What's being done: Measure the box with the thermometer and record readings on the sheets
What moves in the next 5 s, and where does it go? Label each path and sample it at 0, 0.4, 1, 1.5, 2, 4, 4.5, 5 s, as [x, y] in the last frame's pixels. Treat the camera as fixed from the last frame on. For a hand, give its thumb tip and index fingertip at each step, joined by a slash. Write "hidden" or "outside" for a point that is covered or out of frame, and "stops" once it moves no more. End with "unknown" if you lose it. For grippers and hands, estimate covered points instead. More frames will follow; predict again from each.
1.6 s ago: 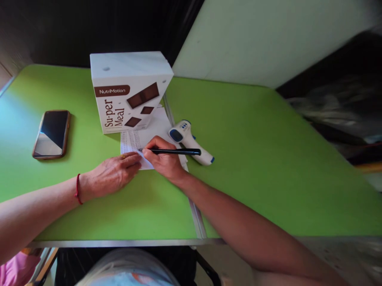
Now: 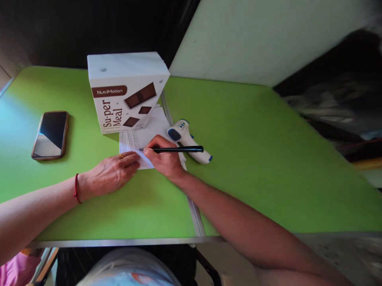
white Super Meal box: [126, 95] [126, 95] [126, 95] [126, 95] [126, 95] [127, 109] [129, 110] [129, 112]
white and blue infrared thermometer: [188, 140] [188, 140] [188, 140] [188, 140] [188, 140] [189, 133] [148, 160] [146, 164]
black pen: [173, 149] [173, 148] [175, 147] [173, 148] [175, 151] [152, 162] stops
left hand: [134, 169]/[136, 172] [133, 170]/[134, 172] [134, 170]/[135, 172] [134, 170]/[136, 173] [105, 126]/[85, 114] [114, 129]/[107, 121] [120, 135]/[114, 124] [120, 139]/[115, 125]
right hand: [144, 148]/[151, 152] [146, 147]/[152, 151] [147, 146]/[152, 151] [146, 148]/[151, 152] [149, 140]/[148, 142] [169, 144]/[164, 135] [131, 164]/[132, 157] [127, 170]/[131, 171]

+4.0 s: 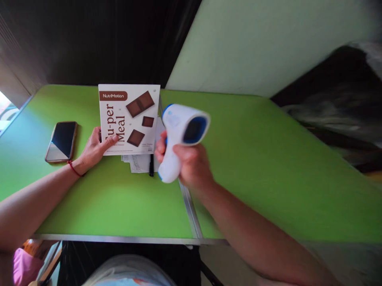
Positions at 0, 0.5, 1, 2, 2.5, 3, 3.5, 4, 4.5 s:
white and blue infrared thermometer: [179, 139] [147, 162] [145, 166] [145, 166] [145, 166] [144, 166] [144, 165] [189, 129] [182, 139]
left hand: [118, 137]/[112, 129] [123, 141]/[118, 132] [123, 145]/[119, 133] [122, 145]/[117, 130] [122, 145]/[116, 131] [122, 145]/[116, 132] [122, 145]/[115, 131] [121, 142]/[115, 130] [118, 137]/[110, 126]
right hand: [164, 149]/[161, 141] [132, 167]/[133, 161] [128, 172]/[132, 174] [129, 171]/[133, 176] [129, 171]/[133, 176] [128, 172]/[133, 175] [128, 172]/[133, 175] [166, 134]/[167, 133] [172, 145]/[178, 143]

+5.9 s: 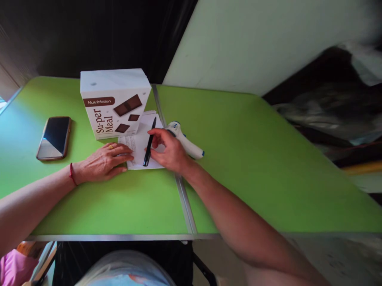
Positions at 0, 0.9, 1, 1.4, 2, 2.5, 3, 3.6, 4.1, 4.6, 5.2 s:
white and blue infrared thermometer: [185, 141] [185, 141] [185, 141] [185, 141] [185, 141] [185, 141] [185, 141] [185, 141] [185, 141] [185, 141] [177, 137]
black pen: [150, 142] [164, 154] [164, 154] [163, 154] [164, 154] [166, 153] [167, 153] [168, 153] [166, 153] [158, 154] [152, 157]
left hand: [128, 169]/[134, 160] [128, 171]/[134, 165] [129, 171]/[134, 165] [129, 171]/[134, 165] [129, 170]/[135, 165] [129, 170]/[134, 164] [128, 171]/[134, 164] [121, 175]/[130, 162] [122, 180]/[130, 161] [105, 145]/[88, 144] [112, 127]/[109, 124]
right hand: [146, 148]/[147, 136] [137, 153]/[143, 156] [137, 153]/[143, 157] [139, 155]/[142, 157] [138, 153]/[143, 157] [139, 152]/[144, 156] [141, 151]/[145, 155] [144, 152]/[146, 156] [140, 153]/[144, 156] [161, 144]/[146, 143] [167, 143]/[180, 143]

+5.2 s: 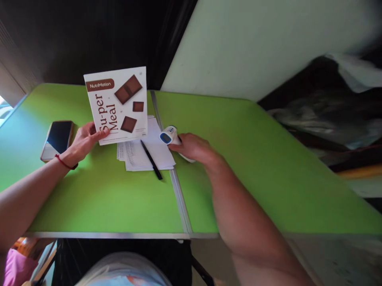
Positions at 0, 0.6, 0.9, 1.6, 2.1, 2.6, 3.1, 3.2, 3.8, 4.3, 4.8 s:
white Super Meal box: [118, 106] [127, 117] [128, 117] [128, 118] [128, 118] [128, 118] [128, 118] [128, 118] [122, 108] [114, 106] [116, 104]
white and blue infrared thermometer: [175, 141] [142, 157] [142, 158] [141, 158] [140, 158] [140, 158] [140, 158] [140, 158] [172, 131] [172, 134] [176, 138]
left hand: [112, 130]/[109, 128] [117, 138]/[116, 139] [118, 141]/[116, 137] [118, 141]/[116, 140] [118, 141]/[117, 137] [118, 141]/[117, 137] [118, 142]/[117, 137] [117, 142]/[116, 137] [113, 132]/[103, 121] [107, 128]/[99, 122] [129, 171]/[133, 151]
right hand: [165, 146]/[178, 146] [132, 159]/[133, 159] [133, 158]/[134, 160] [132, 157]/[133, 164] [131, 157]/[132, 165] [131, 157]/[133, 164] [131, 159]/[133, 166] [131, 159]/[133, 166] [161, 136]/[164, 135] [164, 141]/[171, 138] [148, 151]/[144, 145]

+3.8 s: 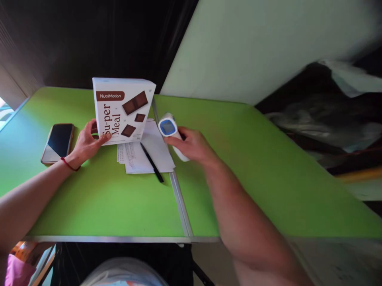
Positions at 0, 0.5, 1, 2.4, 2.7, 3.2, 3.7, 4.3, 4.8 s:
white Super Meal box: [122, 111] [114, 109] stops
white and blue infrared thermometer: [172, 134] [171, 136] [176, 141] stops
black pen: [152, 162] [152, 162] [153, 158] [162, 161] stops
left hand: [113, 135]/[103, 123] [108, 130]/[99, 124] [129, 173]/[133, 153] [151, 222]/[148, 181] [150, 221]/[149, 180] [150, 221]/[149, 178] [150, 220]/[148, 179] [148, 219]/[146, 176] [146, 219]/[145, 176]
right hand: [161, 139]/[164, 137] [163, 144]/[171, 140] [148, 153]/[144, 148] [138, 158]/[141, 162] [138, 159]/[142, 163] [140, 157]/[142, 161] stops

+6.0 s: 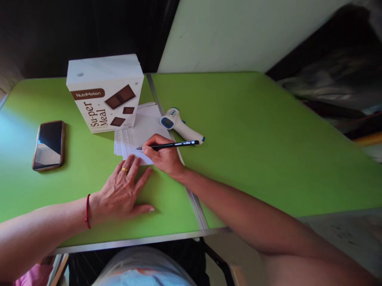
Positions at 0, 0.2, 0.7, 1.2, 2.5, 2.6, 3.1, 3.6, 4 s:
white Super Meal box: [106, 95] [106, 95] [106, 95] [103, 99] [123, 119] [123, 119] [122, 119] [122, 119] [120, 116]
white and blue infrared thermometer: [181, 127] [181, 127] [181, 127] [171, 121] [143, 174] [142, 174] [141, 174] [142, 173] [167, 142]
black pen: [168, 145] [169, 147] [151, 148] [148, 147] hidden hidden hidden hidden hidden
left hand: [157, 214]/[150, 170] [155, 211]/[149, 169] [145, 182]/[140, 173] [102, 126]/[86, 106] [115, 136]/[115, 131] [115, 136]/[114, 131] [115, 136]/[114, 131] [116, 137]/[116, 132] [109, 133]/[106, 126]
right hand: [141, 146]/[145, 151] [145, 141]/[144, 142] [155, 134]/[141, 134] [162, 131]/[172, 129] [129, 168]/[134, 172] [131, 167]/[135, 173] [129, 166]/[135, 174] [128, 166]/[135, 173] [149, 144]/[147, 140]

